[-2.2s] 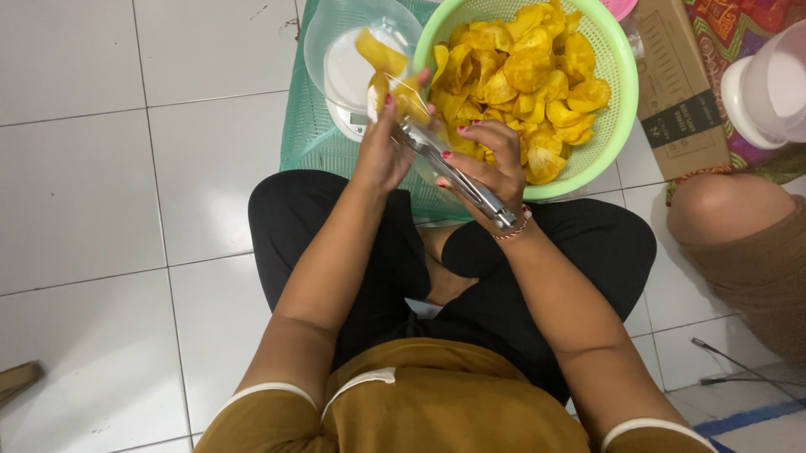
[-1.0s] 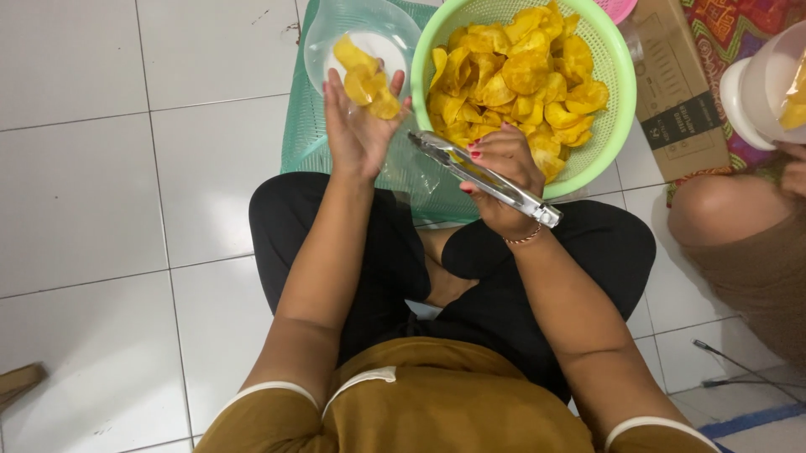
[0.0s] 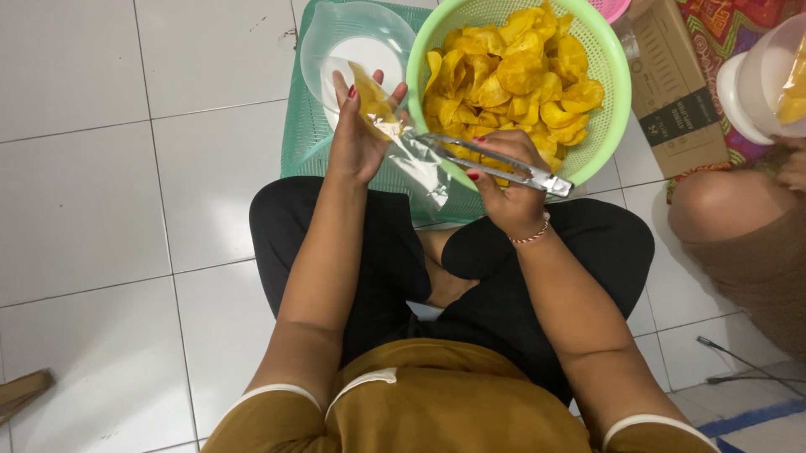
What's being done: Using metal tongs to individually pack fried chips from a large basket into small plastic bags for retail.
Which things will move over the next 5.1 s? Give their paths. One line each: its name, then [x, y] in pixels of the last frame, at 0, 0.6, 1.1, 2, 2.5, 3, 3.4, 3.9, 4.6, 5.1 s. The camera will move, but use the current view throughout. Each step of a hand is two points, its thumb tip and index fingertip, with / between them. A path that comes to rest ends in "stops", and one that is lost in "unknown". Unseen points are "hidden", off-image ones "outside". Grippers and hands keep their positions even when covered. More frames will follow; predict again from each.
metal tongs: [494, 161] [565, 134] [585, 59] [568, 83] [476, 108] [550, 109] [506, 118] [522, 112] [550, 116] [507, 115]
small clear plastic bag of chips: [390, 128] [363, 116] [373, 125] [362, 131] [365, 134] [365, 128] [361, 126] [361, 124] [351, 119] [371, 120]
yellow fried chip: hidden hidden hidden hidden hidden hidden hidden hidden [438, 129] [411, 136]
left hand: [357, 94]/[334, 72] [310, 91]/[346, 71] [325, 96]/[349, 65] [302, 112]/[331, 77] [306, 111]/[335, 75] [298, 109]/[327, 73] [302, 111]/[321, 72] [303, 111]/[319, 74] [297, 114]/[307, 76] [340, 115]/[349, 74]
right hand: [465, 166]/[479, 142] [543, 149]/[571, 102] [554, 83]/[590, 25] [537, 80]/[556, 71] [462, 120]/[460, 93] [514, 115]/[526, 92] [479, 124]/[496, 103] [493, 115]/[510, 93] [525, 122]/[534, 108] [497, 115]/[495, 110]

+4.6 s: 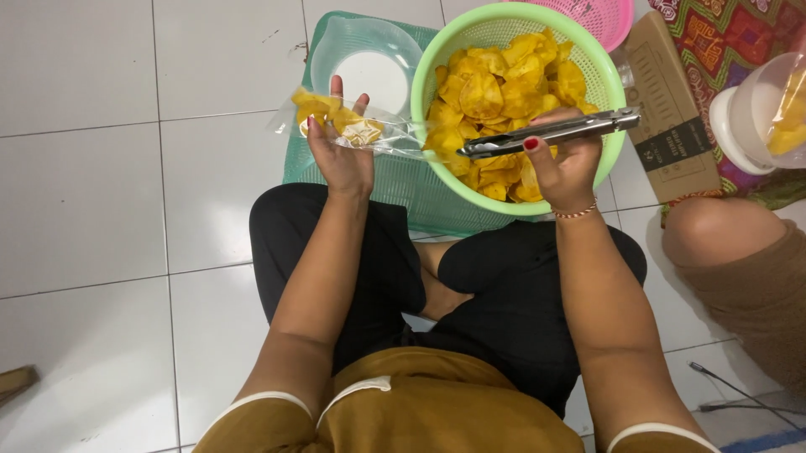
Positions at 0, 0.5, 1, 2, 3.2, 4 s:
metal tongs: [552, 132] [510, 130] [503, 135] [485, 165] [459, 169] [449, 178]
small clear plastic bag of chips: [359, 130] [379, 131] [377, 132] [374, 130] [382, 131] [382, 130]
yellow fried chip: [443, 141] [417, 147] [415, 152] [391, 135] hidden hidden
left hand: [308, 122]/[319, 87] [350, 125]/[359, 87] [372, 138]/[350, 87] [365, 126]/[342, 93] [375, 126]/[384, 106] [374, 122]/[394, 111]
right hand: [527, 137]/[537, 124] [500, 130]/[499, 125] [493, 131]/[499, 131] [461, 192]/[475, 155] [439, 184]/[446, 159] [433, 188]/[439, 169]

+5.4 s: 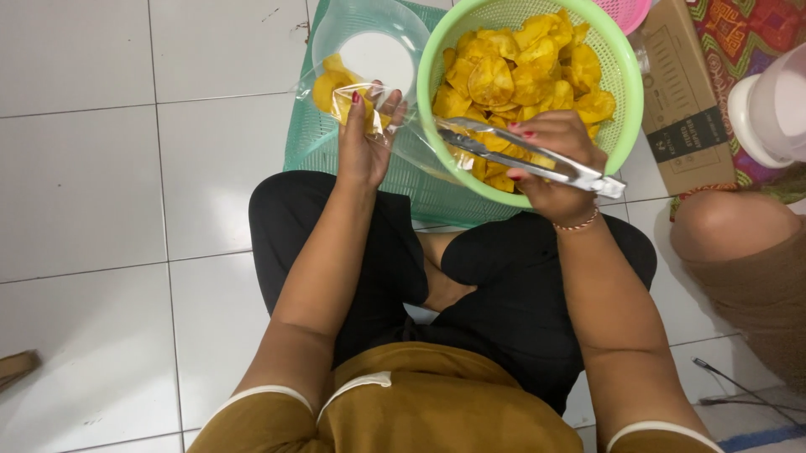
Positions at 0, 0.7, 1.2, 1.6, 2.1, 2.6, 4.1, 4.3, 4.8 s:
metal tongs: [534, 157] [519, 175] [696, 84] [621, 91] [640, 91] [626, 73] [652, 98] [619, 135] [605, 143]
small clear plastic bag of chips: [378, 116] [378, 118] [387, 121] [390, 121] [390, 123] [391, 123] [384, 120] [379, 119] [361, 113]
yellow fried chip: hidden hidden hidden hidden hidden hidden [520, 87] [475, 126] [466, 121]
left hand: [357, 99]/[370, 84] [354, 95]/[371, 76] [365, 99]/[373, 78] [367, 101]/[375, 77] [370, 100]/[377, 76] [372, 101]/[380, 77] [363, 99]/[369, 76] [357, 97]/[363, 76] [316, 98]/[330, 66]
right hand: [499, 169]/[524, 139] [485, 186]/[506, 162] [686, 81]/[698, 72] [594, 96]/[615, 74] [615, 88]/[632, 74] [606, 72]/[631, 55] [629, 105]/[646, 81] [595, 149]/[611, 119] [584, 154]/[608, 127]

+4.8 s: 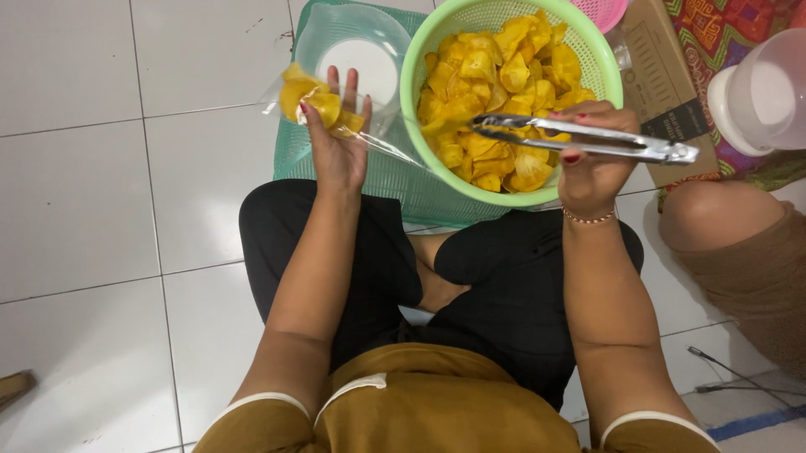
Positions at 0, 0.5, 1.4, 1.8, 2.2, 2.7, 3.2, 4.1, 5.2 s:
metal tongs: [584, 137] [550, 147] [446, 181] [441, 180] [446, 179] [483, 164] [621, 89] [594, 91] [574, 90]
small clear plastic bag of chips: [346, 120] [337, 121] [364, 122] [370, 121] [348, 118] [359, 121] [356, 123] [361, 123] [365, 127]
yellow fried chip: [447, 122] [431, 116] [380, 123] [383, 122] hidden hidden hidden hidden hidden
left hand: [300, 107]/[313, 76] [281, 111]/[294, 78] [340, 109]/[345, 75] [350, 109]/[357, 77] [311, 104]/[314, 76] [325, 105]/[337, 76] [322, 106]/[332, 79] [328, 107]/[341, 80] [334, 108]/[350, 81]
right hand: [564, 149]/[586, 121] [526, 152]/[553, 129] [430, 187]/[445, 178] [429, 188]/[437, 176] [433, 188]/[455, 168] [456, 173]/[485, 147] [607, 97]/[629, 76] [574, 89]/[597, 75] [551, 91]/[575, 79]

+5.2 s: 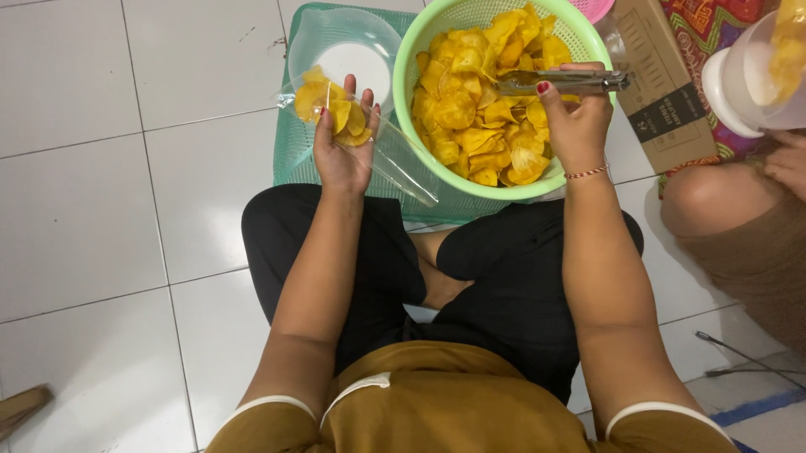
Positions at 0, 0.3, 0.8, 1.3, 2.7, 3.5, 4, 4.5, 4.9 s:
metal tongs: [563, 82] [592, 74] [590, 92] [502, 163] [582, 65] [615, 66] [610, 71] [608, 125] [460, 190]
left hand: [324, 112]/[340, 84] [324, 112]/[337, 84] [307, 110]/[327, 82] [312, 111]/[328, 82] [319, 110]/[334, 84] [327, 111]/[344, 84] [324, 110]/[336, 84] [311, 112]/[336, 84] [318, 111]/[339, 82]
right hand: [540, 84]/[563, 71] [572, 72]/[586, 62] [586, 99]/[597, 78] [480, 183]/[496, 152] [574, 77]/[585, 56] [602, 64]/[616, 51] [595, 72]/[603, 60] [605, 134]/[615, 117] [449, 203]/[458, 194]

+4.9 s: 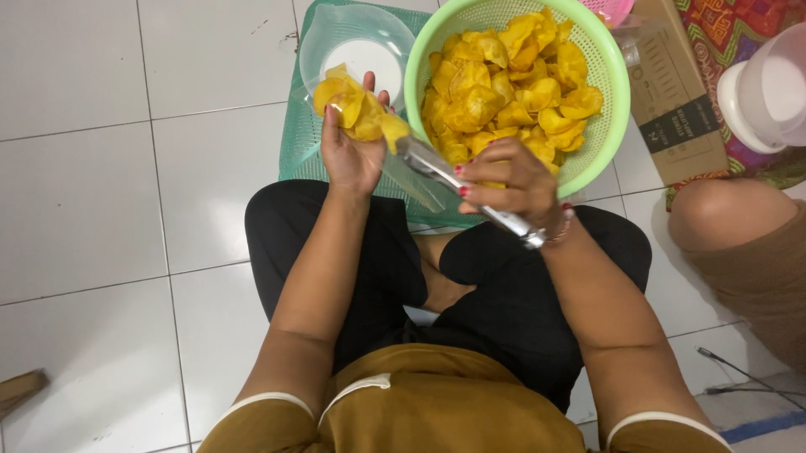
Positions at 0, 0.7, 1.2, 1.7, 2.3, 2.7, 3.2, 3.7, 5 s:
metal tongs: [469, 191] [511, 192] [460, 194] [433, 185] [560, 119] [568, 113] [568, 110] [575, 108] [410, 133]
small clear plastic bag of chips: [370, 123] [325, 115] [356, 105] [369, 91] [368, 75] stops
left hand: [328, 106]/[350, 78] [291, 99]/[307, 69] [343, 98]/[343, 79] [340, 80]/[300, 58] [363, 125]/[314, 95] [362, 130]/[326, 94] [360, 129]/[322, 95] [364, 130]/[324, 91] [346, 101]/[313, 76]
right hand: [457, 204]/[466, 195] [479, 215]/[504, 170] [435, 203]/[449, 188] [413, 199]/[428, 172] [546, 135]/[575, 94] [555, 127]/[585, 89] [556, 122]/[587, 85] [564, 120]/[596, 82] [395, 153]/[402, 115]

